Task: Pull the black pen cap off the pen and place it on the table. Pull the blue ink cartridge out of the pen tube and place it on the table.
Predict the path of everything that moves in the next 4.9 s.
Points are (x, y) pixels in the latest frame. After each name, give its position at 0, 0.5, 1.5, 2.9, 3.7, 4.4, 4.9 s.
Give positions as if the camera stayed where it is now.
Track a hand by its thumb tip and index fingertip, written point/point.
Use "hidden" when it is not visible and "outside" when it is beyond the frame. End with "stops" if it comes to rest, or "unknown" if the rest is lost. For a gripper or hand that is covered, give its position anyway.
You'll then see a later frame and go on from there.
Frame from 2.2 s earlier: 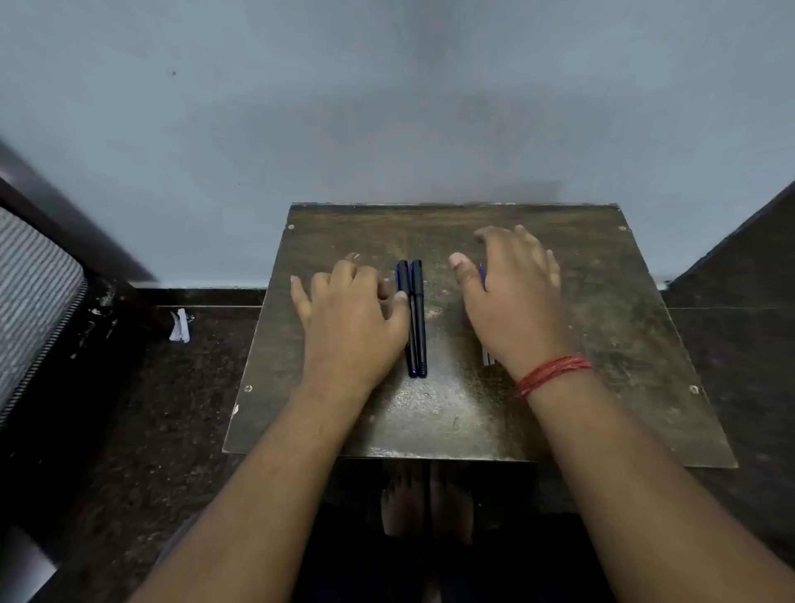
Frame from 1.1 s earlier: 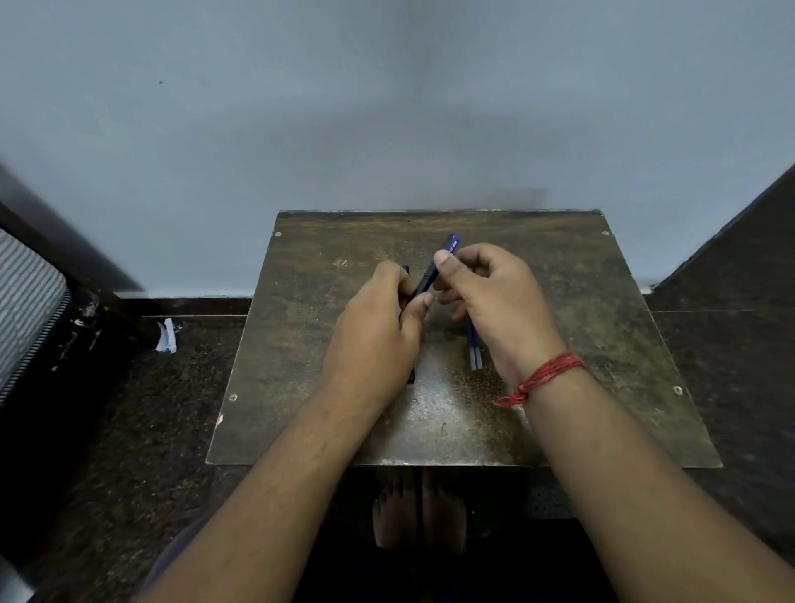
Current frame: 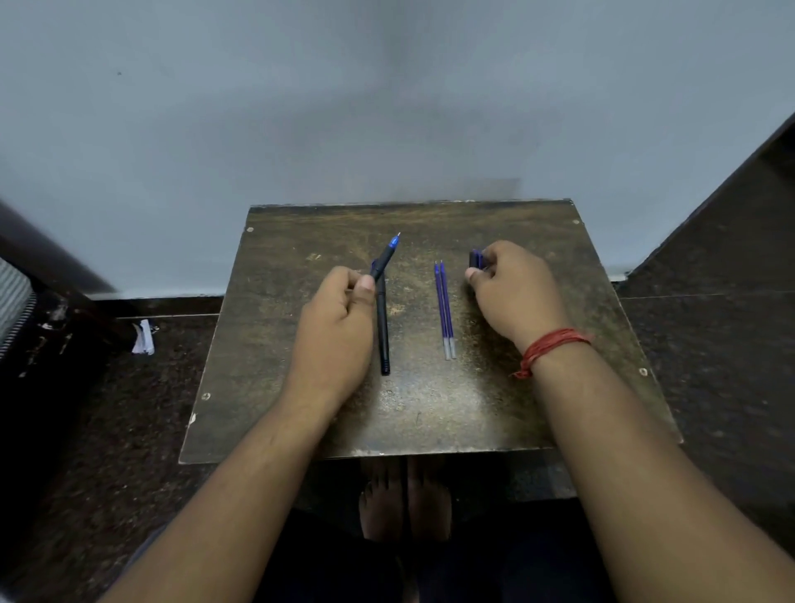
black pen barrel: (376, 272) (379, 272) (404, 286) stops
black pen cap with blue clip: (477, 260) (475, 281) stops
black pen grip with blue tip: (389, 250) (392, 251) (424, 263) (417, 248) (413, 252) stops
left hand: (366, 275)/(373, 302) (369, 273)/(379, 300) (395, 282)/(396, 310) (389, 268)/(407, 297) (384, 271)/(399, 300) stops
right hand: (469, 267)/(477, 266) (486, 242)/(497, 254) (413, 248)/(432, 258) (421, 230)/(410, 229) (415, 243)/(412, 244) (413, 237)/(425, 253) (420, 248)/(411, 245)

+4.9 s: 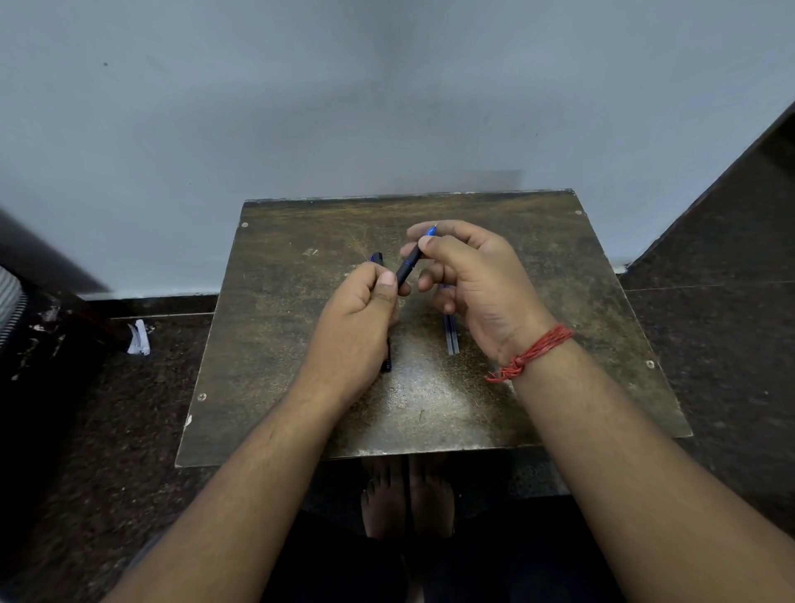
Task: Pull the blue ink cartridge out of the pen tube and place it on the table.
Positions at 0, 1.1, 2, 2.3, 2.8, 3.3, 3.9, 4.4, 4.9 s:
black pen grip with blue tip: (419, 249) (419, 246) (419, 249) (421, 245) (431, 239) (479, 209) (505, 252) hidden hidden
blue ink cartridge: hidden hidden hidden hidden hidden (431, 250) (420, 246) (423, 246) (407, 242)
right hand: (421, 241)/(411, 238) (428, 253)/(411, 235) (416, 241)/(423, 248) (430, 253)/(415, 237) (435, 238)/(427, 234) (486, 207)/(493, 208) (505, 248)/(506, 252) (502, 254)/(507, 258) (429, 239)/(420, 261)

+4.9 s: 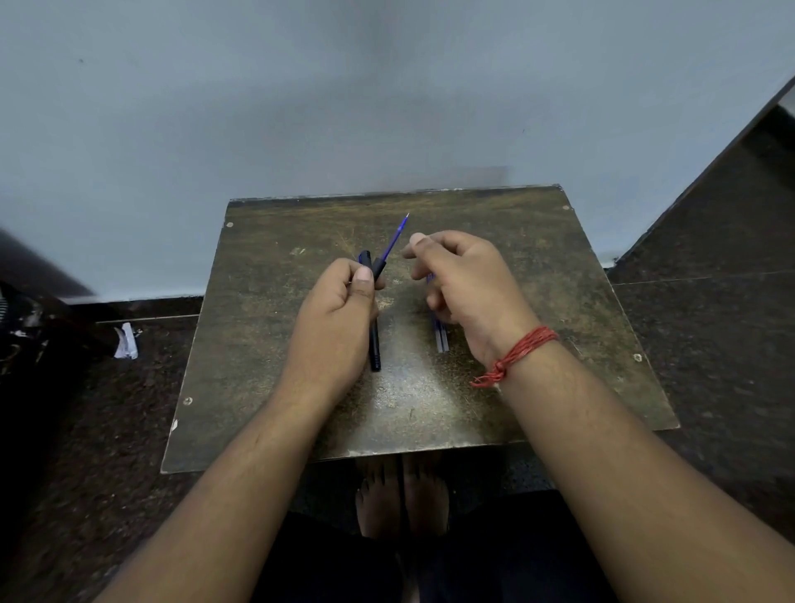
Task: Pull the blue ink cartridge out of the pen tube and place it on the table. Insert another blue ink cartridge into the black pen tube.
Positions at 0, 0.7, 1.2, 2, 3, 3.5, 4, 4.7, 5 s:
blue ink cartridge: (394, 240) (453, 230) (520, 270) (515, 285) (505, 254) hidden hidden hidden hidden
blue ink cartridge: (443, 329) (443, 329) (443, 329) (443, 329) (447, 296) (437, 281) (429, 261) (442, 234) (412, 248)
left hand: (364, 267)/(377, 293) (377, 276)/(385, 299) (372, 272)/(381, 300) (373, 272)/(380, 300) (369, 269)/(378, 296) (367, 269)/(376, 297) (368, 268)/(377, 296) (379, 275)/(385, 300) (380, 274)/(386, 298)
right hand: (416, 237)/(408, 259) (472, 210)/(474, 222) (518, 239)/(513, 241) (512, 249)/(512, 251) (452, 291)/(453, 293) (443, 277)/(460, 286) (430, 260)/(433, 253) (443, 227)/(445, 226) (410, 250)/(410, 248)

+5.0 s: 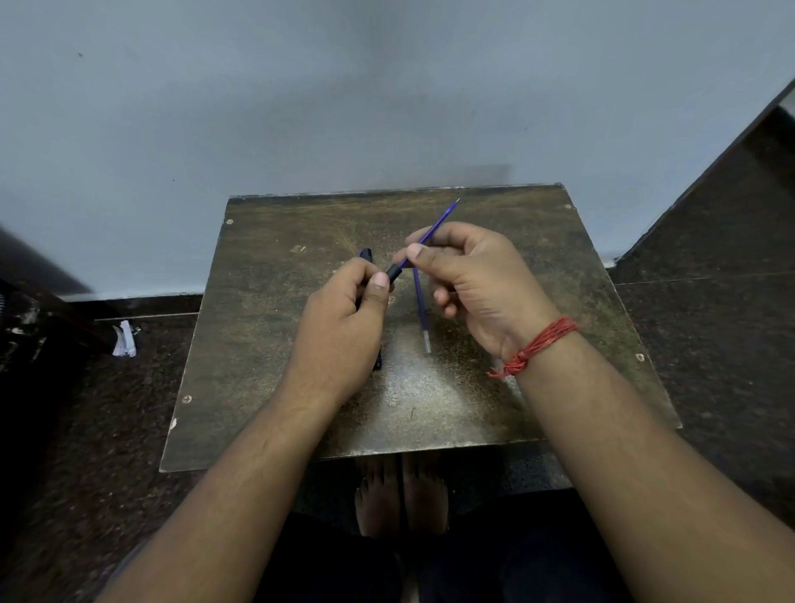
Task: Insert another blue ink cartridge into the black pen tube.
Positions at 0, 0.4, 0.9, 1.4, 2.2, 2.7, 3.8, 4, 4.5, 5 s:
black pen grip with blue tip: hidden hidden hidden hidden (481, 237) (461, 223) (449, 237) (424, 254) (419, 254) (417, 253)
blue ink cartridge: (419, 244) (409, 257) (408, 257) (408, 252) (408, 250) (413, 256) (418, 264) hidden hidden hidden
right hand: (412, 248)/(412, 246) (413, 240)/(415, 255) (422, 228)/(413, 251) (462, 216)/(450, 230) (491, 240)/(484, 221) (466, 222)/(472, 220) (456, 243)/(449, 229) (431, 257)/(418, 251) (423, 258)/(411, 254) (427, 233)/(421, 238)

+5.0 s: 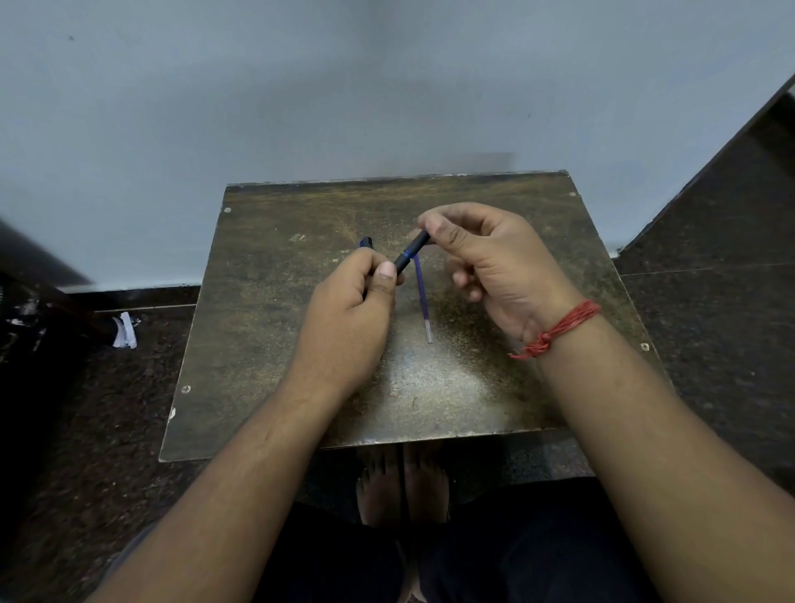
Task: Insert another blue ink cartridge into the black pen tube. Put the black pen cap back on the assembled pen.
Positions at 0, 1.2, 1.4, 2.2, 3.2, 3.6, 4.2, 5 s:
black pen barrel: (400, 264) (398, 261) (399, 262) (399, 261) (404, 262) (404, 261) (386, 255) (394, 260)
black pen cap with blue clip: hidden hidden hidden hidden hidden hidden (469, 258) (449, 223)
black pen grip with blue tip: (419, 241) (418, 234) (418, 240) (417, 238) (422, 240) (421, 243) (404, 230) (415, 235)
left hand: (387, 260)/(401, 287) (381, 258)/(392, 285) (384, 260)/(396, 285) (384, 259)/(394, 284) (397, 265)/(403, 287) (396, 267)/(395, 285) (375, 257)/(382, 281) (385, 262)/(391, 284)
right hand: (429, 220)/(423, 226) (426, 233)/(419, 219) (420, 229)/(432, 228) (421, 216)/(431, 228) (429, 223)/(431, 228) (427, 225)/(430, 233) (476, 239)/(483, 239) (448, 227)/(449, 224)

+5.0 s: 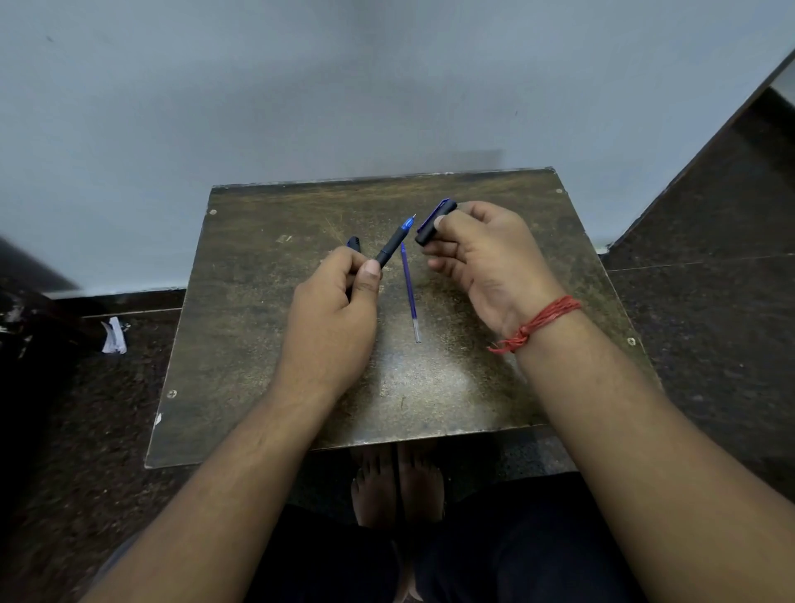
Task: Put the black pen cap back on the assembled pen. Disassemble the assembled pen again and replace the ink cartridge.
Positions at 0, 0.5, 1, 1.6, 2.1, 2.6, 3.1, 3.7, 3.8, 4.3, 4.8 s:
black pen barrel: (380, 260) (389, 263) (377, 262) (367, 257) (437, 271) (481, 289) hidden hidden hidden hidden (486, 295)
black pen cap with blue clip: (435, 221) (437, 208) (399, 229) (383, 212) (436, 197) (464, 241) hidden hidden hidden hidden (465, 241)
black pen: hidden hidden hidden hidden hidden (361, 302) (360, 298) (386, 269) (386, 267) (401, 259) (387, 262)
black pen cap with blue clip: (353, 245) (353, 245) (353, 245) (353, 245) (353, 245) (353, 245) (353, 256) (409, 220) (411, 217) (429, 222) (497, 194)
left hand: (370, 261)/(377, 284) (379, 266)/(385, 289) (369, 266)/(375, 287) (366, 262)/(371, 267) (375, 260)/(372, 255) (338, 258)/(341, 260) (371, 287)/(348, 302) (392, 278)/(375, 280) (394, 277)/(379, 276) (388, 261)/(395, 291) (368, 264)/(389, 294)
right hand: (434, 225)/(435, 223) (435, 211)/(439, 209) (402, 236)/(405, 215) (376, 236)/(382, 240) (436, 222)/(428, 218) (469, 253)/(482, 240) (425, 231)/(439, 209) (403, 209)/(410, 225) (400, 221)/(401, 236) (412, 228)/(419, 230) (489, 195)/(481, 194)

